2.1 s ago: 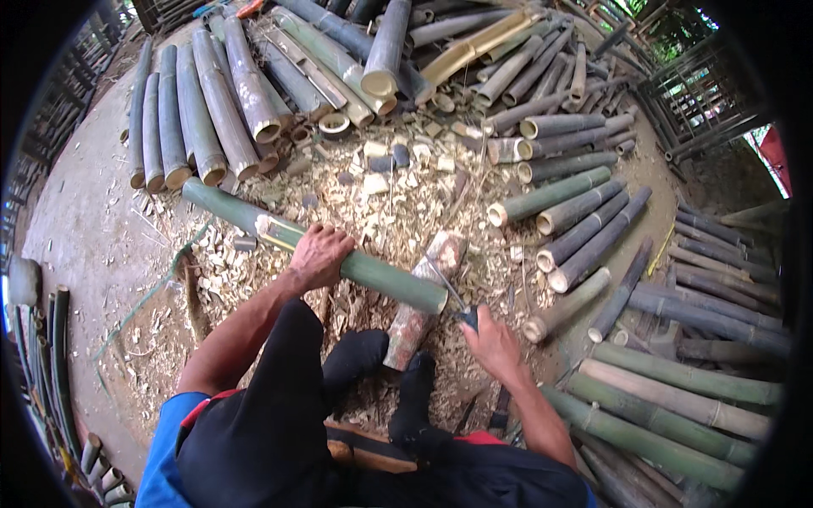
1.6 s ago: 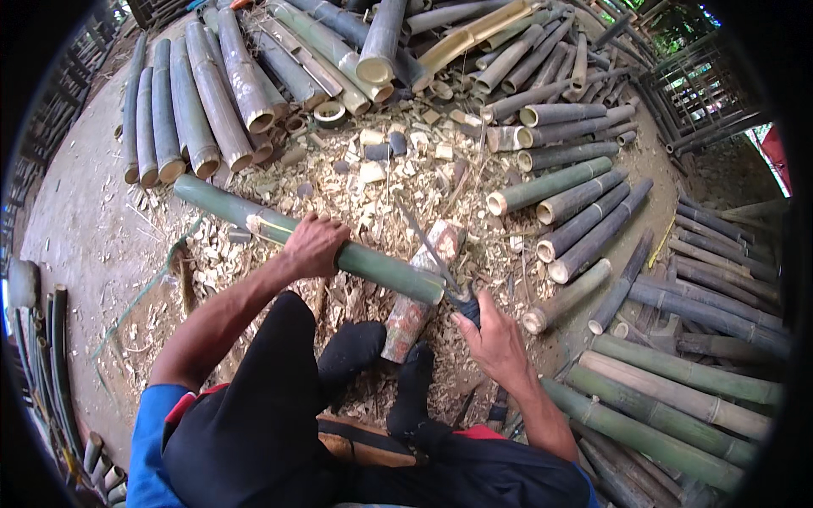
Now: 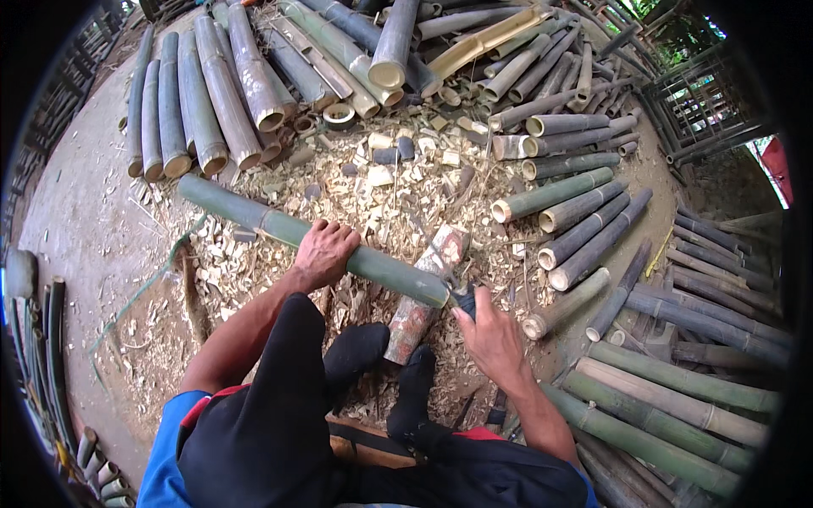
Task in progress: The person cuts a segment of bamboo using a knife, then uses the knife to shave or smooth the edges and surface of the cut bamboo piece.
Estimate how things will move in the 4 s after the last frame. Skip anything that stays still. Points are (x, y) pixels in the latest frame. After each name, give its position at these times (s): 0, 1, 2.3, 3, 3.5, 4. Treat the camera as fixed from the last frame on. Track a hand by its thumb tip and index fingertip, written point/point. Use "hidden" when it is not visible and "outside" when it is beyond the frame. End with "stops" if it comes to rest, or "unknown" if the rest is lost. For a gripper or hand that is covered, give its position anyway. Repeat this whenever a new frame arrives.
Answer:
green bamboo segment: (314, 241) (319, 243) (319, 243) (319, 247) (311, 246) (266, 177)
long knife with black handle: (452, 284) (460, 299) (457, 279) (468, 275) (521, 262) (514, 295)
left hand: (345, 253)/(350, 240) (342, 271)/(348, 249) (352, 268)/(360, 239) (355, 266)/(357, 248) (279, 238)/(263, 247) (236, 124)/(236, 127)
right hand: (458, 310)/(475, 299) (465, 316)/(480, 305) (471, 312)/(487, 303) (471, 316)/(486, 305) (508, 308)/(509, 297) (505, 323)/(504, 323)

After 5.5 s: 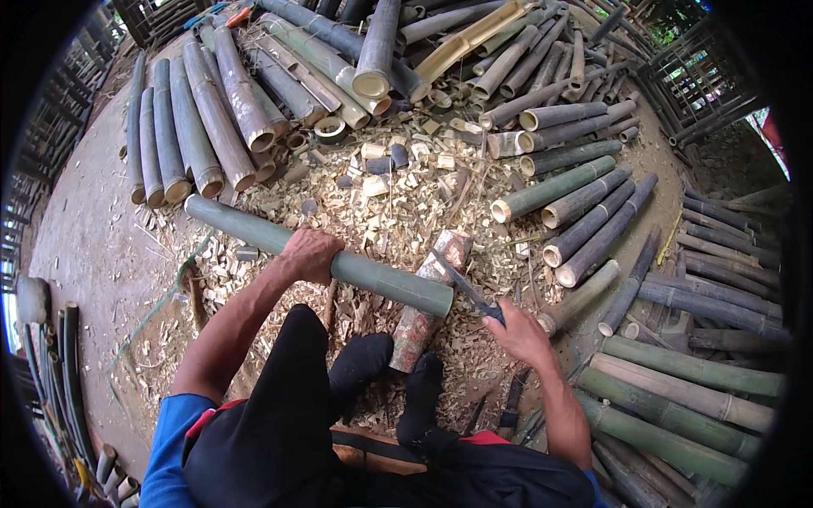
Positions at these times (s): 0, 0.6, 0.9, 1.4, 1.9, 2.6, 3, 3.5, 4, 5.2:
long knife with black handle: (469, 288) (460, 282) (446, 270) (459, 279) (458, 293) (453, 279) (450, 277) (459, 294) (453, 280) (459, 296)
left hand: (325, 272)/(329, 258) (327, 274)/(329, 258) (327, 272)/(329, 257) (331, 270)/(336, 251) (336, 271)/(339, 249) (336, 278)/(335, 259) (338, 276)/(338, 258) (336, 274)/(342, 254) (334, 286)/(339, 259) (340, 275)/(347, 258)
right hand: (486, 320)/(500, 315) (472, 326)/(486, 315) (464, 325)/(481, 314) (465, 323)/(481, 309) (470, 322)/(483, 312) (463, 319)/(479, 307) (463, 318)/(480, 310) (470, 316)/(484, 307) (473, 315)/(488, 305) (473, 319)/(488, 311)

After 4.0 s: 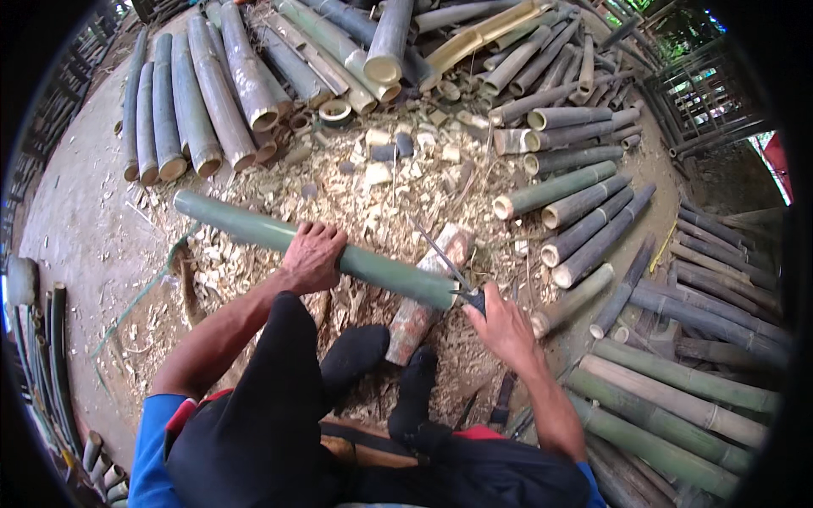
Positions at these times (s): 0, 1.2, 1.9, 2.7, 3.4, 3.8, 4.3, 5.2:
long knife with black handle: (455, 273) (459, 290) (464, 292) (465, 284) (455, 241) (450, 245) (461, 274) (471, 290)
left hand: (330, 272)/(336, 245) (337, 262)/(345, 244) (340, 256)/(347, 238) (341, 264)/(347, 246) (336, 256)/(346, 239) (333, 272)/(343, 242) (341, 259)/(348, 242) (332, 270)/(343, 243)

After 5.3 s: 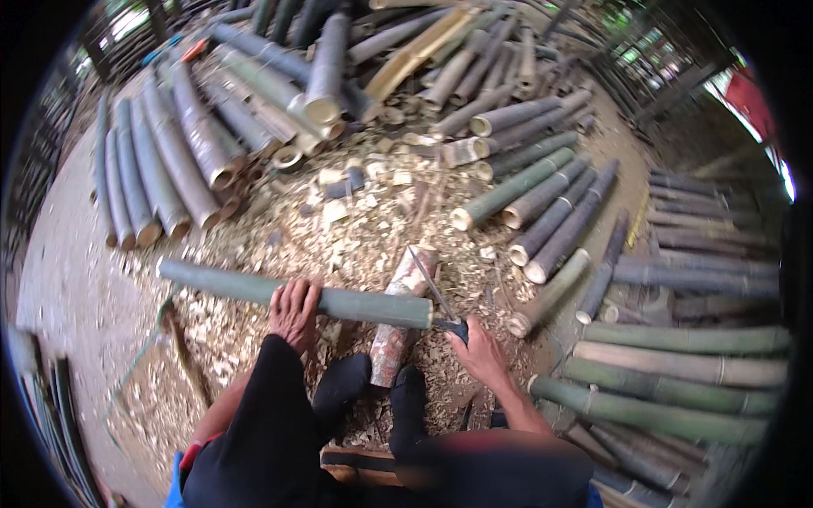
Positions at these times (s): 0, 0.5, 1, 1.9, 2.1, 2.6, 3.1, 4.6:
green bamboo segment: (295, 295) (329, 305) (419, 308) (430, 307) stops
long knife with black handle: (440, 297) (495, 325) (529, 333) (441, 330) (494, 305) (462, 308) (426, 318) (447, 326)
left hand: (306, 312)/(310, 282) (258, 312)/(260, 291) (351, 349)/(348, 300) (324, 360)/(318, 324) (323, 361)/(317, 324) (317, 358)/(314, 318) (320, 364)/(313, 329) (320, 375)/(318, 334)
right hand: (449, 334)/(467, 324) (477, 356)/(484, 357) (501, 353)/(508, 353) (451, 341)/(467, 341) (460, 333)/(473, 338) (457, 334)/(472, 335) (448, 336)/(463, 336) (447, 345)/(463, 342)

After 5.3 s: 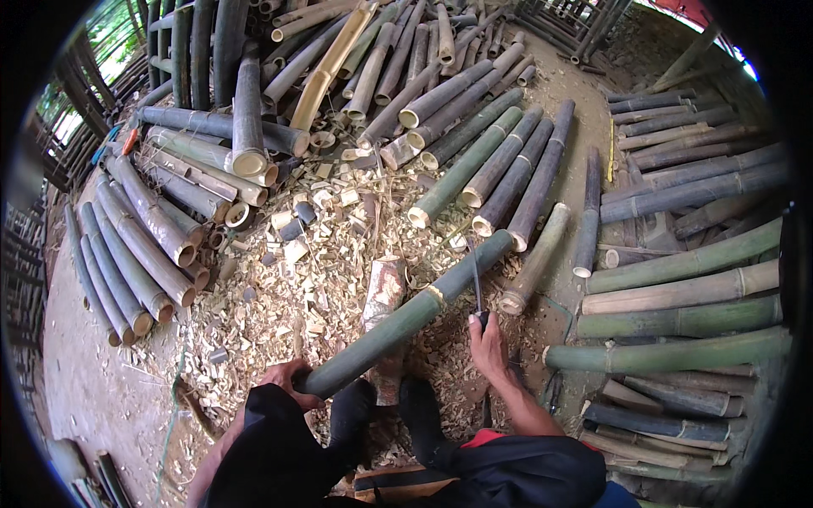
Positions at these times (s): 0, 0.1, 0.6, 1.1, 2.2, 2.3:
green bamboo segment: (406, 319) (403, 317) (414, 320) (417, 259) (469, 164) (469, 164)
long knife with black handle: (478, 290) (405, 331) (512, 311) (473, 320) (469, 330) (469, 330)
left hand: (318, 406)/(307, 375) (314, 405)/(306, 378) (313, 410)/(311, 386) (336, 406)/(325, 377) (334, 374)/(321, 359) (329, 376)/(316, 362)
right hand: (461, 324)/(475, 323) (441, 345)/(457, 336) (482, 325)/(486, 330) (447, 353)/(470, 335) (408, 290)/(434, 270) (399, 309)/(426, 290)

